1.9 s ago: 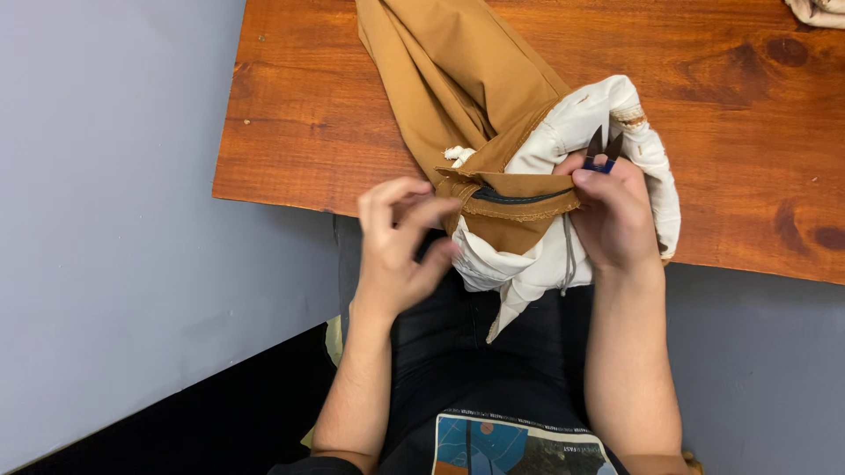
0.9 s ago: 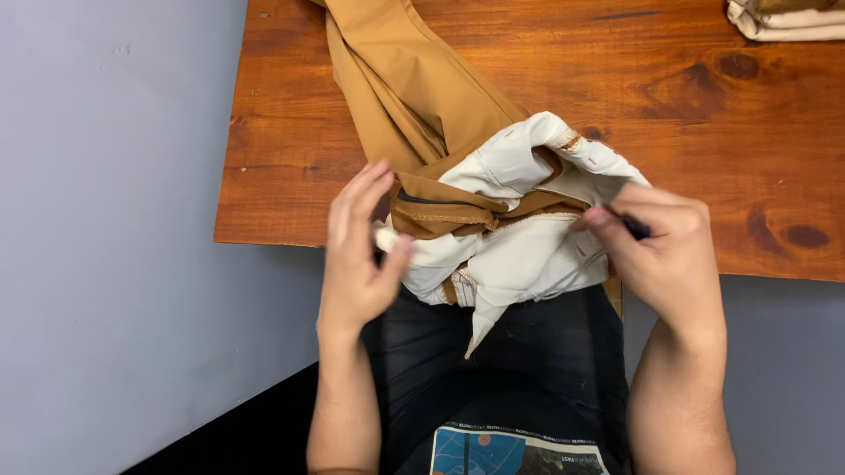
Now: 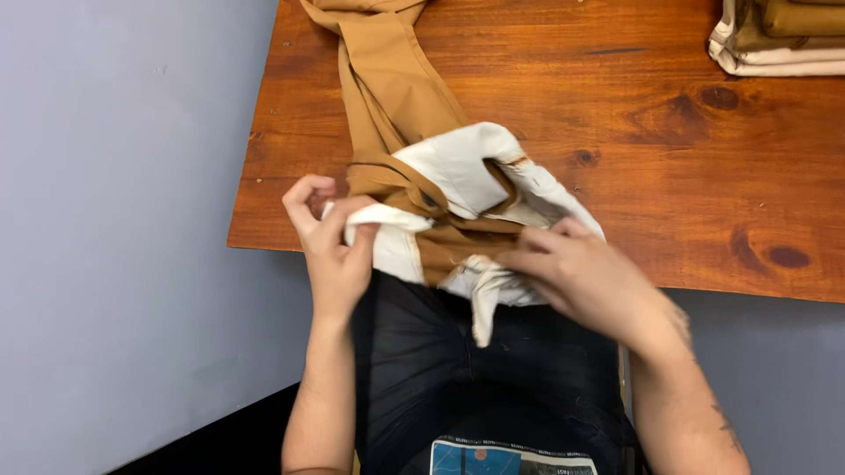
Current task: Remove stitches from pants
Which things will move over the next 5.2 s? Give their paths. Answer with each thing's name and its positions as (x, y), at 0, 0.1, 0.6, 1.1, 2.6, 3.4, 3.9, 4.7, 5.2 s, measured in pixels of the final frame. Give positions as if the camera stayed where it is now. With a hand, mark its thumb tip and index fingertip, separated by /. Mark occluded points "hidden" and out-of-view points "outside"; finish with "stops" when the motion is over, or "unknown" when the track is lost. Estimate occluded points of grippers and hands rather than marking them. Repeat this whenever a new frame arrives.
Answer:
tan pants with white lining: (433, 191) (429, 186) (435, 196) (437, 216) (426, 194) (428, 205) stops
blue-handled thread snips: (581, 286) (577, 291) (559, 320) (524, 392) (557, 232) (457, 356) (440, 350) (439, 347) (452, 361)
left hand: (376, 209)/(373, 204) (363, 204)/(364, 200) (509, 369)/(490, 291) (472, 327)/(490, 295) (382, 306)/(362, 294) (417, 354)/(433, 352) (422, 360)/(434, 360) (428, 360)/(439, 363) (440, 370)/(446, 379)
right hand: (523, 276)/(506, 267) (535, 276)/(517, 266) (523, 320)/(543, 319) (494, 356)/(520, 362) (520, 214)/(543, 221) (464, 355)/(490, 382) (446, 352)/(473, 374) (446, 350)/(471, 371) (461, 363)/(489, 384)

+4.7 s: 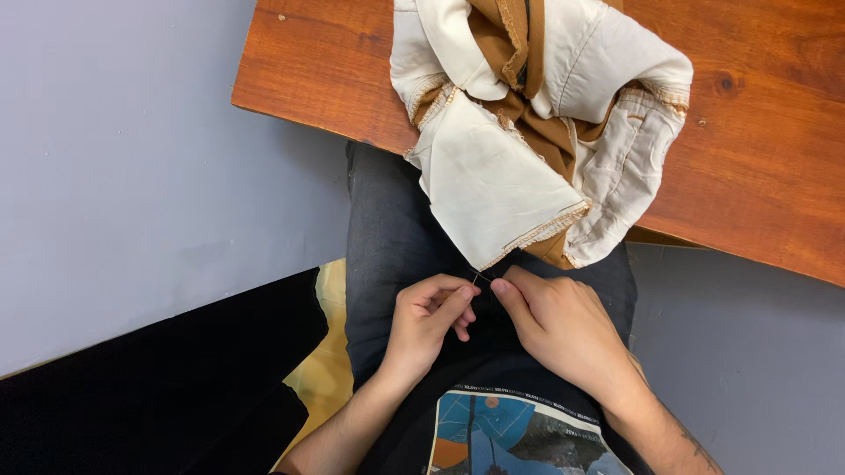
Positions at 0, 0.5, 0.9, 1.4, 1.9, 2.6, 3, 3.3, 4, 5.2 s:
blue-handled thread snips: (488, 278) (500, 296) (664, 403) (614, 304) (546, 293) (550, 301) (556, 300) (548, 306) (536, 298) (524, 292)
left hand: (469, 289)/(480, 294) (474, 300)/(480, 312) (678, 379)/(700, 349) (491, 295)/(503, 262) (492, 269)/(508, 263) (499, 276)/(505, 255) (494, 266)/(488, 269) (489, 279)/(507, 283) (509, 289)/(504, 289) (509, 292)/(499, 298)
right hand: (498, 284)/(520, 311) (513, 300)/(539, 328) (692, 416)/(638, 407) (562, 294)/(565, 285) (515, 271)/(525, 261) (513, 287)/(512, 291) (516, 293)/(518, 295) (513, 296)/(516, 298) (561, 293)/(564, 343) (539, 286)/(562, 326)

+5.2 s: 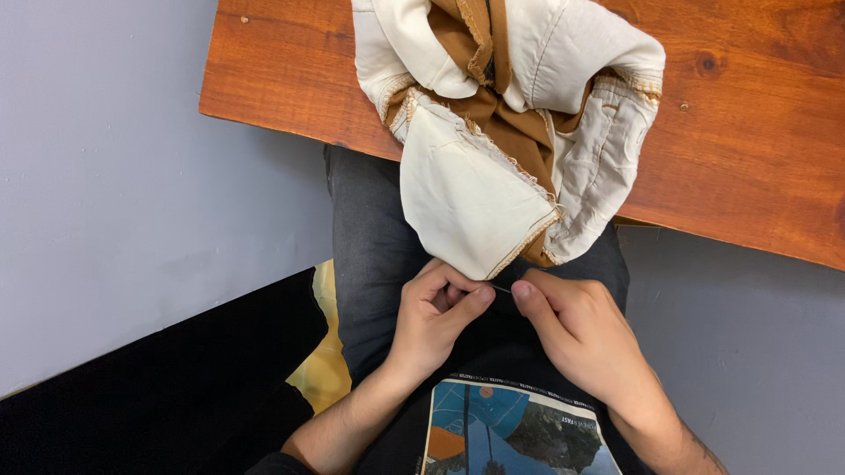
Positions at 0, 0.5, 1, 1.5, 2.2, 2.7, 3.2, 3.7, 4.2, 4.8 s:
blue-handled thread snips: (506, 290) (504, 288) (497, 284) (512, 304) (664, 342) (520, 275) (596, 251) (575, 271) (532, 258) (515, 246)
left hand: (491, 291)/(481, 297) (487, 293)/(479, 295) (487, 292)/(479, 296) (506, 304)/(501, 303) (503, 289)/(522, 284) (400, 241)/(402, 257) (547, 230)/(574, 186) (530, 244)/(537, 242) (474, 236)/(478, 243) (479, 250)/(480, 256)
right hand: (520, 283)/(545, 322) (523, 276)/(531, 324) (515, 278)/(521, 324) (534, 295)/(544, 342) (638, 368)/(652, 365) (518, 262)/(514, 246) (552, 233)/(558, 228) (534, 270)/(536, 263) (554, 265)/(545, 315) (533, 244)/(541, 295)

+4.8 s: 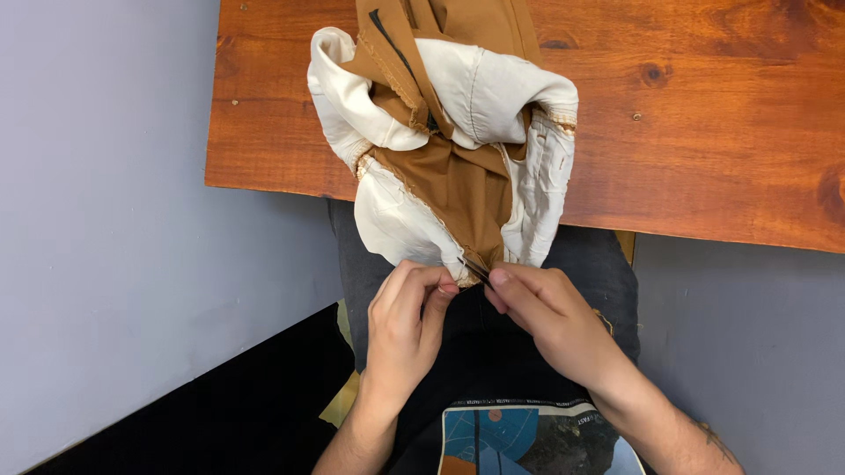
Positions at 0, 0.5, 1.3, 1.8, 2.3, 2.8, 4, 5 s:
blue-handled thread snips: (481, 273) (489, 282) (497, 283) (498, 284) (486, 291) (503, 282) (464, 280) (460, 282)
left hand: (446, 282)/(450, 286) (446, 289)/(449, 293) (432, 291)/(435, 294) (436, 286)/(438, 293) (445, 295)/(446, 260) (450, 259)/(447, 248) (416, 278)/(427, 286) (420, 278)/(423, 283)
right hand: (495, 270)/(512, 317) (490, 258)/(495, 311) (490, 301)/(516, 291) (487, 295)/(513, 292) (498, 274)/(500, 333) (522, 276)/(524, 334) (483, 276)/(498, 323) (480, 278)/(494, 327)

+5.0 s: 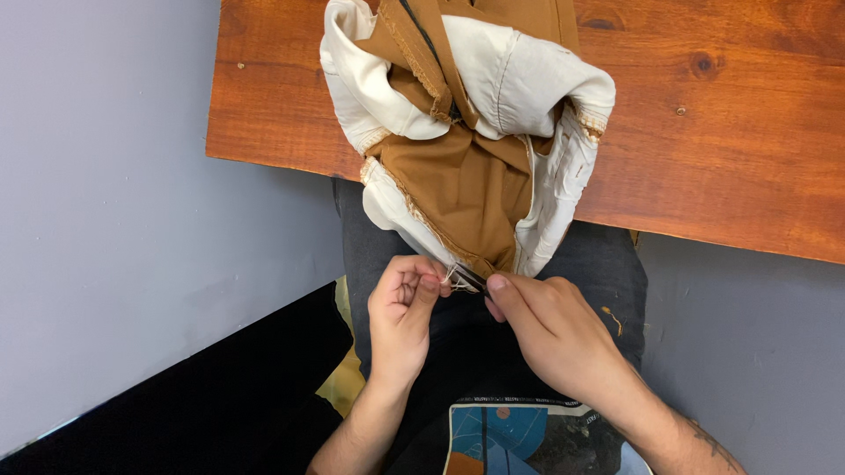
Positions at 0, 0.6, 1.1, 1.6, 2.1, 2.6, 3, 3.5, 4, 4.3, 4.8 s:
blue-handled thread snips: (475, 280) (471, 270) (472, 281) (469, 274) (468, 269) (466, 274) (477, 280) (523, 302) (492, 293) (492, 299) (488, 293)
left hand: (434, 274)/(436, 278) (446, 290)/(452, 293) (440, 287)/(442, 294) (446, 296)/(450, 300) (450, 295)/(454, 303) (438, 299)/(441, 302) (419, 284)/(418, 292) (430, 284)/(454, 281) (457, 289)/(460, 299) (452, 286)/(459, 304) (459, 291)/(467, 313)
right hand: (497, 278)/(507, 329) (486, 269)/(503, 313) (487, 279)/(517, 320) (486, 271)/(495, 320) (484, 268)/(496, 313) (482, 272)/(505, 314) (492, 275)/(502, 324) (545, 301)/(545, 356) (513, 293)/(511, 341) (509, 293)/(510, 345) (502, 285)/(506, 340)

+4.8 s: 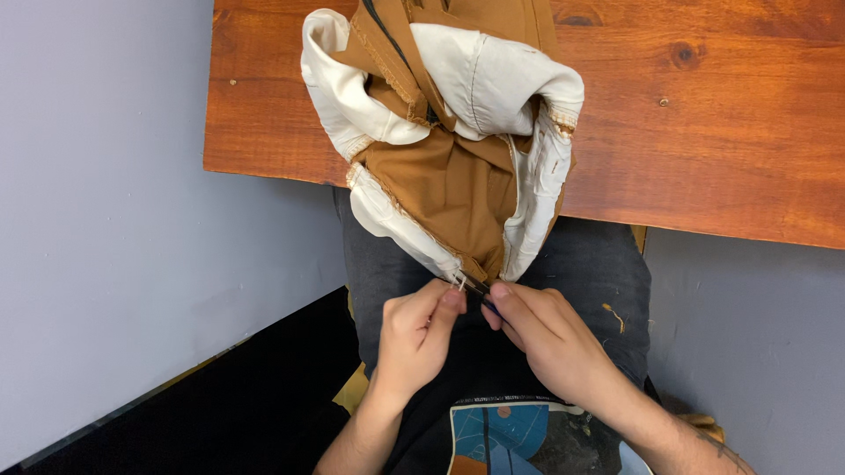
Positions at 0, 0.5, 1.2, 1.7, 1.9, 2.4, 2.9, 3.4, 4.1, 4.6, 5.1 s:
blue-handled thread snips: (481, 292) (469, 287) (469, 294) (471, 299) (470, 308) (469, 290) (470, 290) (472, 294) (478, 296) (472, 280) (491, 293)
left hand: (452, 291)/(462, 312) (453, 294)/(460, 311) (453, 298)/(460, 319) (446, 295)/(451, 311) (447, 299)/(450, 319) (447, 284)/(448, 308) (440, 279)/(454, 289) (446, 285)/(445, 277) (440, 289)/(440, 289) (425, 295)/(437, 299) (440, 287)/(447, 283)
right hand: (494, 284)/(501, 338) (487, 286)/(483, 331) (484, 298)/(477, 340) (485, 293)/(470, 332) (476, 293)/(459, 333) (486, 287)/(478, 330) (482, 291)/(478, 336) (484, 292)/(483, 339) (494, 302)/(491, 344) (488, 279)/(488, 326) (507, 293)/(499, 339)

